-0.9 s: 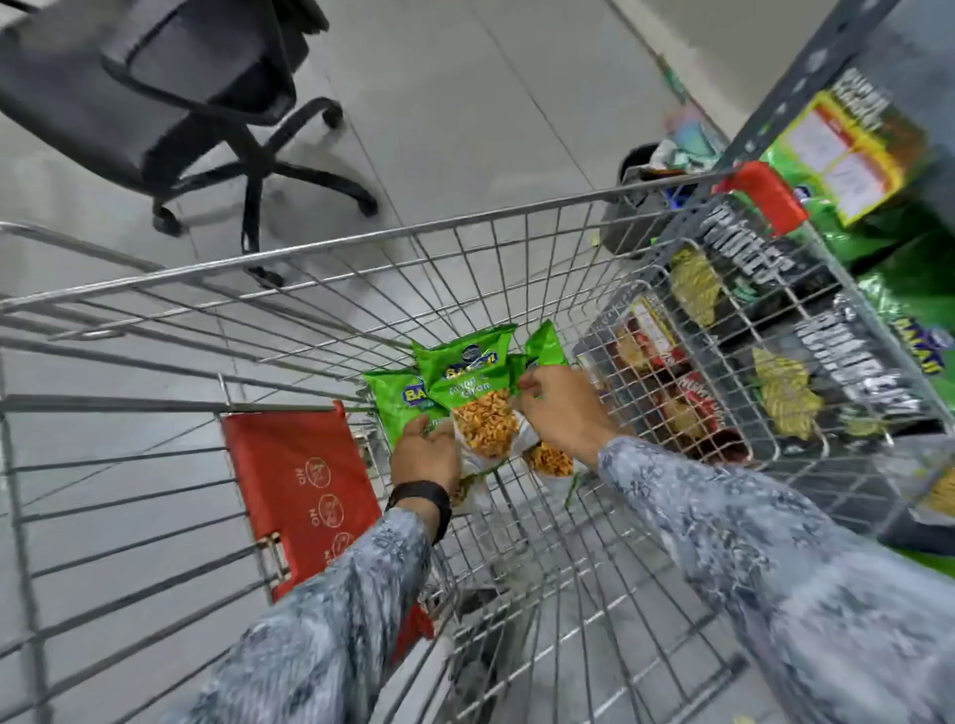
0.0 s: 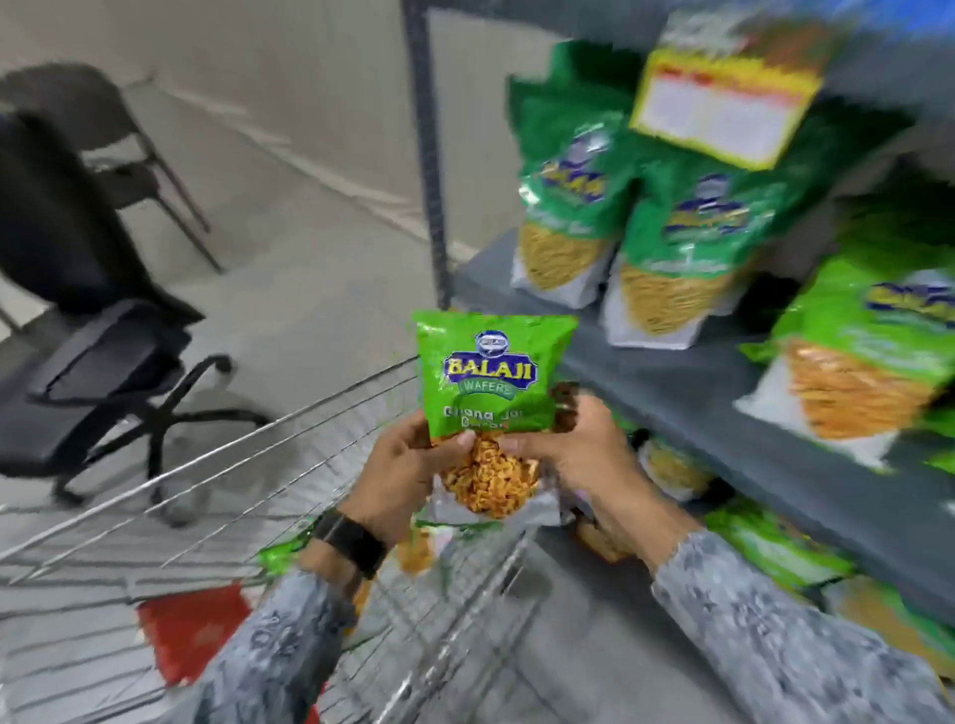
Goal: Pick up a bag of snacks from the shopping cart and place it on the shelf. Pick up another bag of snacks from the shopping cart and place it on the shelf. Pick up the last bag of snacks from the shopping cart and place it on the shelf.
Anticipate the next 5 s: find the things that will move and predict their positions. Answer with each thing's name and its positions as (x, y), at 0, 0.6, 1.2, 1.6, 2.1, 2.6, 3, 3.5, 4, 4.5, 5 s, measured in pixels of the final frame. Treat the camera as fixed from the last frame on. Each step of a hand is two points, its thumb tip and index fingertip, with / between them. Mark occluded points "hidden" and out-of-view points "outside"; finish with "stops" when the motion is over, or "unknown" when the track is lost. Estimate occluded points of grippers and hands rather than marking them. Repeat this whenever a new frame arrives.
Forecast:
green Balaji snack bag: (491, 418) (844, 387) (862, 389) stops
green Balaji snack bag: (415, 545) (415, 545) (415, 545) (409, 525) (416, 509) (598, 388) outside outside outside stops
green Balaji snack bag: (291, 560) (291, 560) (291, 560) (291, 560) (291, 560) (291, 560) (291, 560) (291, 560) (291, 560) (321, 572) (333, 575)
left hand: (472, 454)/(477, 426) (784, 387)/(783, 376) (441, 430)/(439, 415) (382, 521)/(379, 527) (394, 527)/(405, 530) (577, 403)/(574, 390) outside outside (432, 427)/(426, 402) (300, 576)/(289, 585) (316, 588)/(307, 592)
right hand: (500, 457)/(521, 411) (836, 421)/(878, 400) (550, 430)/(558, 379) (413, 494)/(433, 489) (416, 511)/(418, 495) (616, 420)/(621, 394) outside outside (581, 395)/(577, 376) (360, 549)/(358, 550) (352, 578)/(370, 561)

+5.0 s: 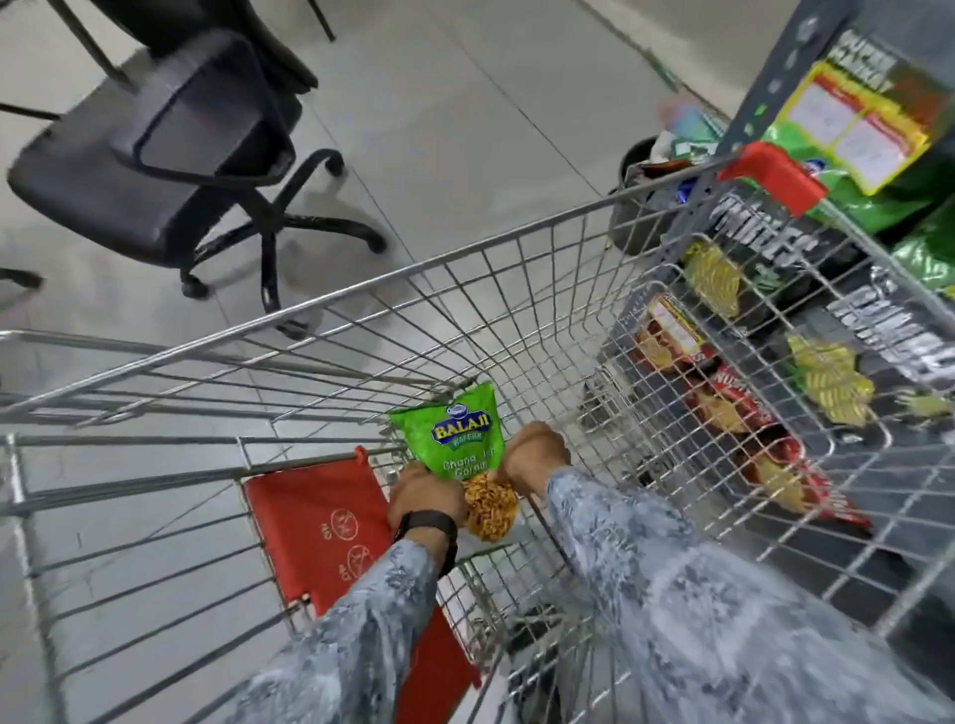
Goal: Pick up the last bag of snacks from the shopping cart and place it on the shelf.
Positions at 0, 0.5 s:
green Balaji snack bag: (469, 466) outside
left hand: (451, 483)/(438, 479) outside
right hand: (491, 475)/(512, 457) outside

